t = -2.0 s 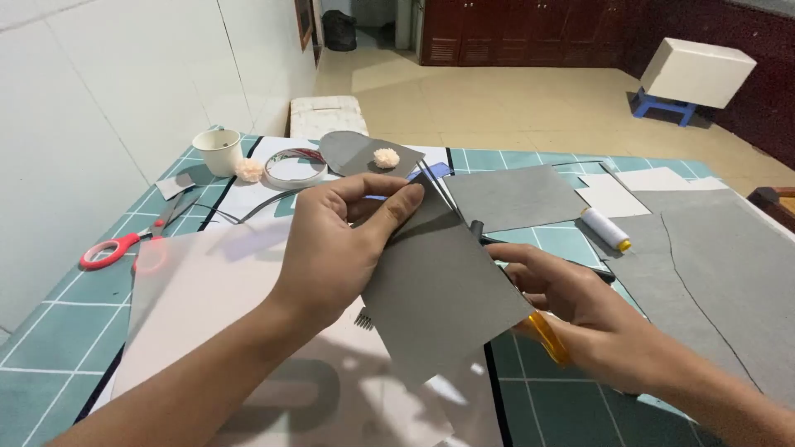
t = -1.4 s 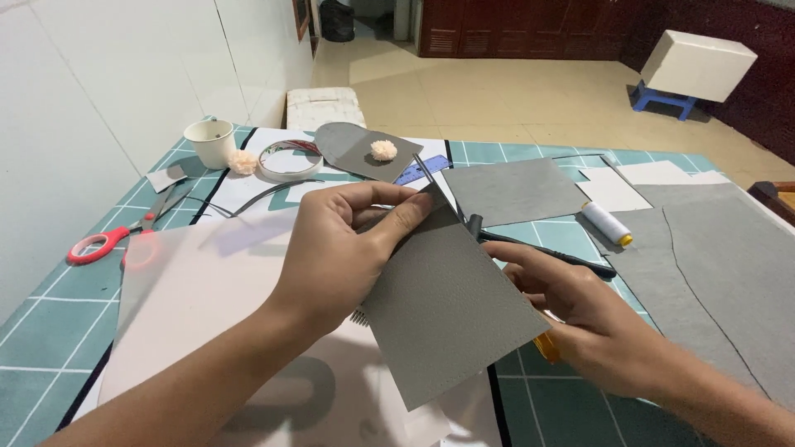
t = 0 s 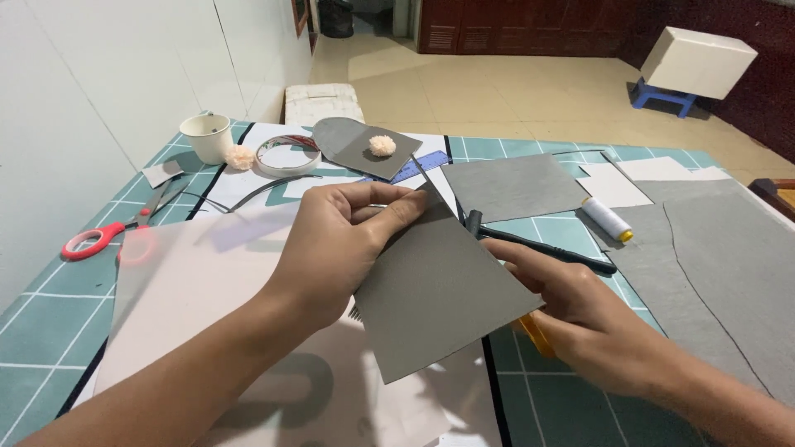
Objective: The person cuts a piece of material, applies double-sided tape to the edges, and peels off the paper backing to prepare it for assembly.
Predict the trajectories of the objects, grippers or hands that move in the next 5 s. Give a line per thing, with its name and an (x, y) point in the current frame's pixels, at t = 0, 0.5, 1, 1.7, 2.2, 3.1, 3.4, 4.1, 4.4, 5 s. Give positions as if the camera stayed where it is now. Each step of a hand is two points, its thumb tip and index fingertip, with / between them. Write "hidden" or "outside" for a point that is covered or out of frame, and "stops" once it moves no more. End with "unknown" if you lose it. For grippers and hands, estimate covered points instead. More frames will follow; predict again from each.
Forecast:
grey rectangular piece of material: (440, 286) (439, 286) (437, 301) (461, 318) (469, 365) (456, 306) (344, 369) (324, 381) (323, 376) (316, 389)
orange-handled scissors: (478, 246) (476, 243) (555, 200) (583, 244) stops
translucent pinkish paper sheet: (255, 325) (255, 325) (255, 325) (255, 325) (255, 325) (255, 325) (255, 325) (255, 325) (255, 325) (263, 351)
left hand: (427, 193)/(434, 203) (424, 199)/(430, 208) (427, 205)/(431, 210) (441, 238)/(456, 259) (467, 277)/(472, 280) (447, 246)/(451, 262) (395, 315)/(382, 323) (355, 367)/(389, 312) (354, 370)/(395, 324) (350, 379)/(380, 333)
right hand: (523, 302)/(476, 239) (509, 303)/(472, 248) (559, 234)/(547, 191) (586, 276)/(590, 240) (537, 279)/(508, 260) (502, 294)/(512, 301) (506, 287)/(490, 291) (515, 311)/(492, 306) (515, 315)/(492, 313) (518, 330)/(489, 318)

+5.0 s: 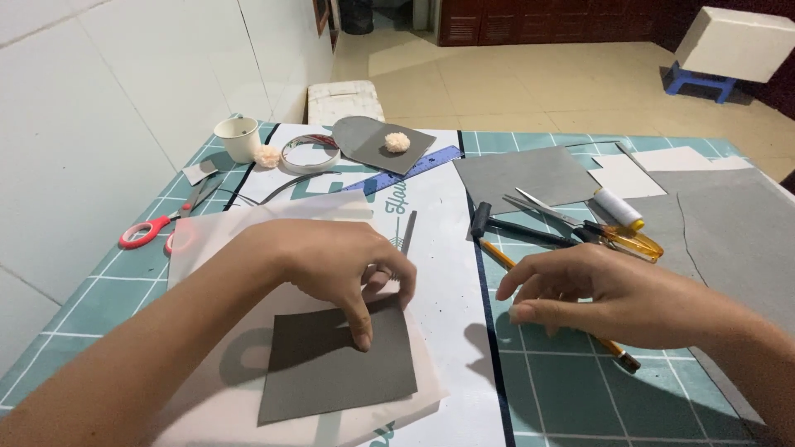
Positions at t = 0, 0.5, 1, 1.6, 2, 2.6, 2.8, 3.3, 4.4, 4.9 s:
grey rectangular piece of material: (338, 360) (335, 361) (407, 304) (402, 339) (397, 337) (395, 347) (448, 317) (429, 349) stops
roll of double-sided tape: (309, 154) (309, 154) (309, 154) (309, 154) (309, 154) (309, 153) (351, 143) (450, 258) (471, 260) (466, 254)
left hand: (367, 350)/(394, 312) (366, 353)/(391, 319) (418, 281)/(417, 251) (415, 308)/(439, 293) (358, 190)/(356, 192) (309, 158)/(310, 166) (338, 131)/(344, 150) (448, 252)/(474, 250) (436, 278)/(465, 270) (443, 276)/(455, 263)
right hand: (522, 310)/(497, 302) (525, 318)/(498, 308) (511, 308)/(485, 262) (500, 351)/(470, 334) (502, 314)/(465, 289) (481, 363)/(437, 336) (511, 289)/(477, 276) (511, 280)/(516, 226) (518, 288)/(500, 310) (517, 279)/(510, 304)

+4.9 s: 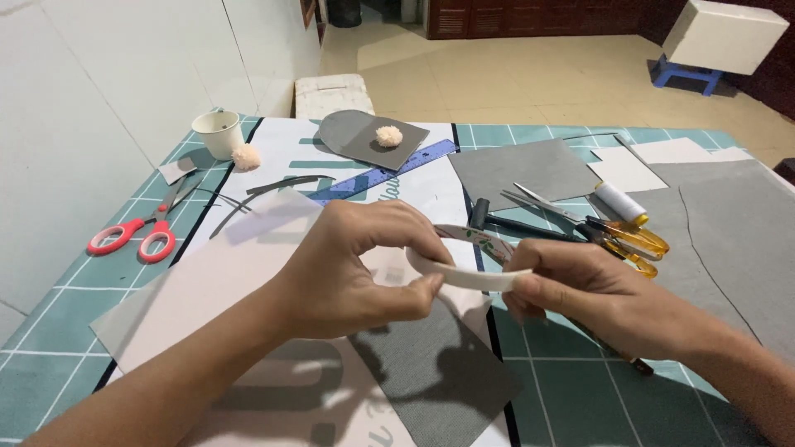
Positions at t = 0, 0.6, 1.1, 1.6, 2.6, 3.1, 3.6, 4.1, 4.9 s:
grey rectangular piece of material: (435, 375) (435, 375) (435, 375) (435, 375) (437, 345) (471, 329) (469, 307) (471, 304) (458, 344)
roll of double-sided tape: (466, 258) (472, 253) (470, 257) (469, 258) (395, 162) (397, 166) (395, 167) (398, 167) (498, 230)
left hand: (443, 285)/(456, 270) (440, 282)/(470, 262) (436, 288)/(466, 262) (434, 293)/(467, 262) (370, 179)/(374, 142) (354, 173)/(370, 147) (352, 176)/(366, 151) (351, 175)/(367, 149) (450, 240)/(475, 197)
right hand: (521, 284)/(514, 310) (514, 275)/(511, 303) (516, 274)/(509, 301) (517, 276)/(509, 301) (499, 315)/(472, 323) (504, 273)/(483, 294) (524, 240)/(513, 262) (524, 239)/(514, 257) (474, 301)/(482, 220)

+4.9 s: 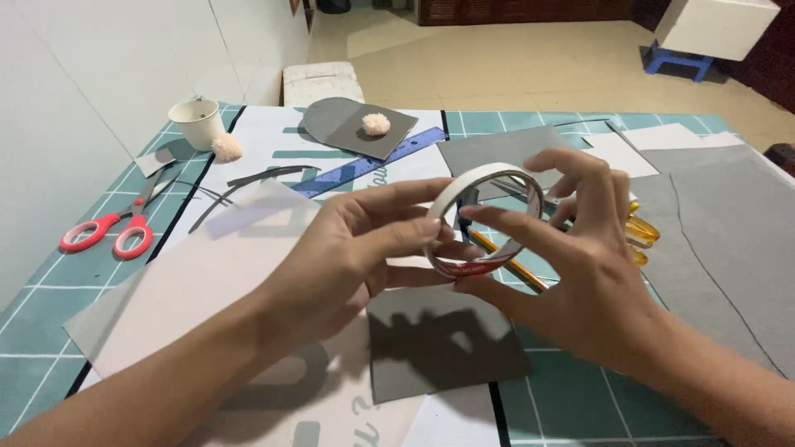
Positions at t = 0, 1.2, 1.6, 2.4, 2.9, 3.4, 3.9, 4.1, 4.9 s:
grey rectangular piece of material: (446, 341) (446, 341) (446, 341) (446, 341) (432, 345) (430, 358) stops
roll of double-sided tape: (484, 220) (472, 209) (474, 210) (531, 184) (504, 202) (471, 227) (464, 234) (470, 228) (486, 238)
left hand: (436, 231)/(462, 186) (438, 237)/(434, 208) (439, 239)/(434, 208) (446, 282)/(429, 192) (413, 352)/(389, 306) (412, 268)/(412, 267) (407, 263)/(400, 267) (388, 261)/(389, 266) (371, 270)/(379, 284)
right hand: (463, 292)/(470, 209) (484, 283)/(479, 268) (486, 280)/(481, 269) (516, 243)/(515, 230) (506, 256)/(499, 240) (485, 272)/(468, 249) (475, 277)/(453, 250) (478, 270)/(463, 256) (482, 282)/(472, 272)

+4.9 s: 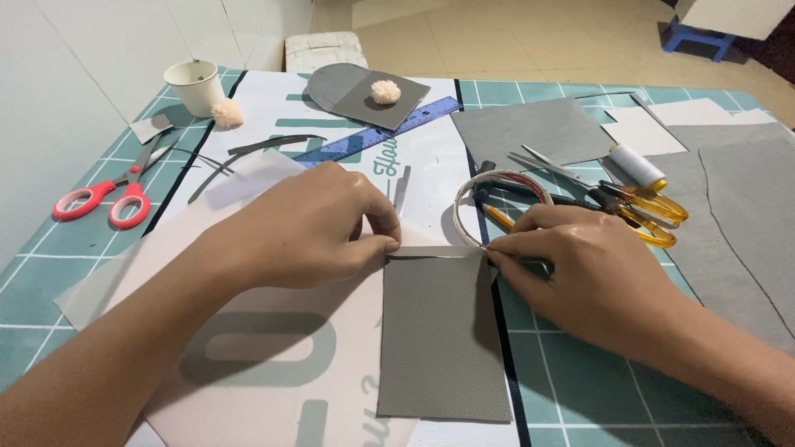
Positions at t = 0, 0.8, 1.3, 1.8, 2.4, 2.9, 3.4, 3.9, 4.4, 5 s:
orange-handled scissors: (606, 195) (606, 195) (606, 195) (606, 195) (606, 195) (606, 195) (606, 195) (606, 198) (612, 180) (574, 201)
roll of double-sided tape: (502, 212) (503, 212) (508, 207) (549, 142) (509, 180) (478, 202) (456, 183) (430, 193) (416, 190) (411, 198)
strip of double-sided tape: hidden hidden hidden hidden (498, 126) (499, 146) (440, 116) (423, 105) (435, 102) (450, 109)
left hand: (380, 243)/(388, 258) (369, 242)/(377, 266) (387, 234)/(390, 247) (477, 228)/(432, 104) (495, 230)/(492, 138) (496, 246)/(488, 203) (465, 215)/(449, 173) (438, 192)/(427, 160) (432, 195)/(427, 164) (440, 211)/(435, 172)
right hand: (496, 259)/(485, 248) (493, 256)/(485, 250) (494, 250)/(488, 242) (532, 188)/(521, 186) (524, 209)/(492, 220) (496, 218)/(466, 232) (520, 199)/(495, 181) (639, 208)/(611, 170) (650, 209)/(616, 149) (622, 238)/(567, 183)

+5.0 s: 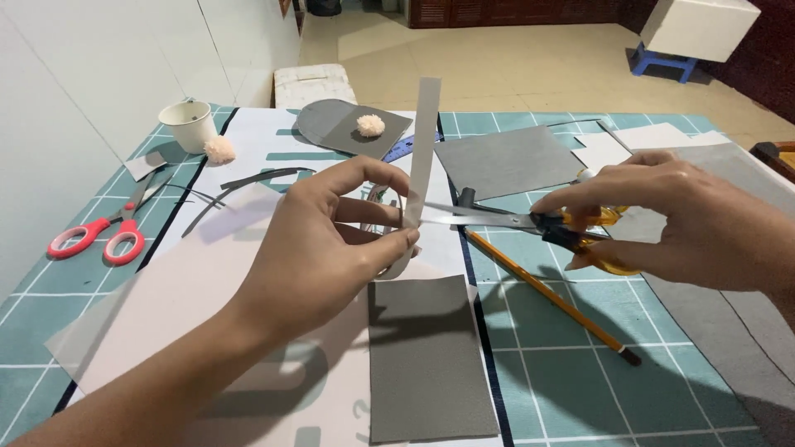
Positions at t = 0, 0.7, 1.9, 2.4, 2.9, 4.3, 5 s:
orange-handled scissors: (547, 225) (536, 231) (535, 197) (539, 195) (552, 199) (483, 269) (477, 271)
roll of double-sided tape: (390, 232) (393, 233) (325, 235) (334, 280) stops
strip of double-sided tape: (424, 149) (431, 143) (387, 140) (472, 208) (488, 221) (387, 164) (391, 173)
left hand: (419, 240)/(413, 206) (421, 239)/(417, 207) (372, 248)/(355, 178) (447, 257)/(475, 261) (449, 257)/(478, 262) (397, 197)/(392, 179) (401, 202)/(388, 184)
right hand: (593, 258)/(539, 208) (574, 250)/(526, 212) (552, 235)/(534, 187) (510, 249)/(497, 216) (509, 262)/(510, 211) (465, 316)/(455, 269) (465, 310)/(448, 283)

